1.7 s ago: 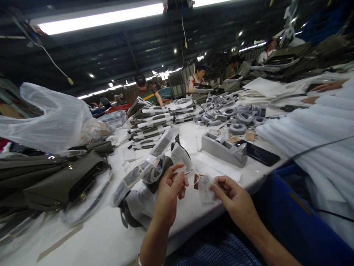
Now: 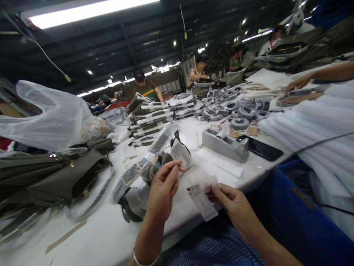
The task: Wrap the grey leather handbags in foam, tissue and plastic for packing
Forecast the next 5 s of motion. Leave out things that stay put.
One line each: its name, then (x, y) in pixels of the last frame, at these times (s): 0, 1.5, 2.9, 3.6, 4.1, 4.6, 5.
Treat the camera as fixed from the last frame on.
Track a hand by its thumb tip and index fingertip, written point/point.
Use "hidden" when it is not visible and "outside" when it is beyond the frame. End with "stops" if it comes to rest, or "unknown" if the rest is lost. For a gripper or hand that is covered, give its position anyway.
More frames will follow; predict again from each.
hang tags on a string: (203, 199) (185, 200) (201, 203) (169, 210) (177, 214) (168, 221) (169, 207)
left hand: (178, 166)/(180, 163) (180, 167)/(181, 159) (177, 192)/(182, 195) (165, 182)/(167, 187) (159, 181)/(162, 184) (158, 187)/(157, 179) (165, 189)/(160, 173)
right hand: (211, 187)/(204, 190) (191, 206)/(188, 180) (204, 205)/(197, 181) (175, 205)/(170, 192) (164, 197)/(163, 195) (164, 195)/(161, 192) (167, 194)/(165, 192)

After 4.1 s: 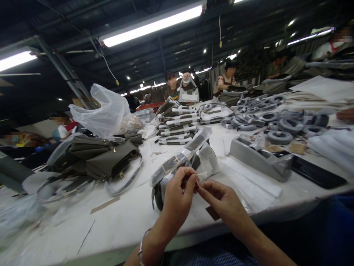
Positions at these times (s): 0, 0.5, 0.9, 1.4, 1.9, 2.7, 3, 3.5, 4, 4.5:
hang tags on a string: (210, 209) (202, 213) (202, 201) (207, 207) (174, 184) (174, 184) (173, 191) (156, 182) (150, 184) (135, 210)
wrapped grey leather handbag: (184, 170) (184, 170) (184, 170) (184, 170) (181, 173) (175, 176) stops
left hand: (195, 176)/(196, 179) (195, 180)/(192, 174) (200, 184)/(195, 169) (185, 200)/(188, 190) (165, 175)/(165, 176) (142, 166)/(146, 172) (138, 172)/(142, 170) (140, 177)/(156, 171) (150, 182)/(156, 174) (134, 222)/(128, 218)
right hand: (198, 191)/(195, 190) (199, 189)/(194, 187) (201, 189)/(197, 187) (200, 181)/(201, 185) (171, 173)/(172, 176) (175, 188)/(169, 178) (174, 193)/(174, 185) (158, 184)/(159, 166) (155, 183)/(149, 158) (162, 186)/(154, 175)

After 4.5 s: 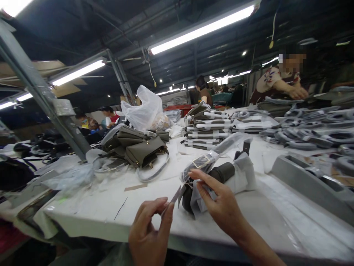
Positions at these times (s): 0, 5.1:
grey leather handbag with gold clasp: (146, 151) (219, 180)
right hand: (199, 185)/(192, 173) (256, 196)/(255, 180)

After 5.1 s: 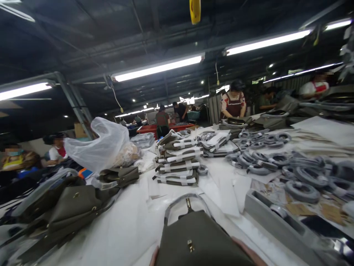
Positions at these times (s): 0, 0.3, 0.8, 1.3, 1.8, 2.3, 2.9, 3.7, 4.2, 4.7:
grey leather handbag with gold clasp: (196, 242) (198, 247) (200, 255) (203, 265) outside outside outside outside outside outside
white foam sheet: hidden hidden hidden (131, 223) (131, 223) (131, 223) (129, 216) (175, 237) (191, 239) (183, 247)

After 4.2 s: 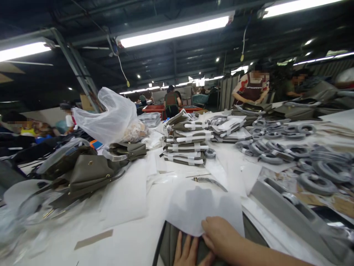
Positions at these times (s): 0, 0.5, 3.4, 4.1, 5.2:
grey leather handbag with gold clasp: (203, 237) (201, 234) (206, 221) stops
white foam sheet: (204, 211) (202, 218) hidden (204, 214) (205, 215)
right hand: (206, 234)/(205, 234) (230, 253)/(225, 253) unknown

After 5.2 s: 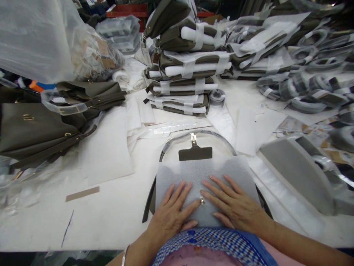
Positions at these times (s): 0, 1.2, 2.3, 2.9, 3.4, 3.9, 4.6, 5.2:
grey leather handbag with gold clasp: (203, 192) (200, 184) (200, 187) (204, 195) (205, 208) (202, 215) stops
white foam sheet: (204, 192) (201, 186) (202, 189) (210, 198) (216, 205) (209, 213) (208, 217) (204, 216)
left hand: (195, 221)/(199, 199) (195, 185)/(185, 172) (188, 178)/(188, 172) (200, 218)/(198, 185) (200, 220)/(198, 188) (201, 222)/(197, 194) (195, 222)/(194, 204) (197, 237)/(211, 223)
right hand: (215, 209)/(203, 193) (206, 178)/(206, 169) (207, 168)/(215, 174) (210, 169)/(213, 171) (197, 159)/(189, 145) (210, 209)/(197, 210) (203, 217)/(199, 204) (198, 206)/(201, 207)

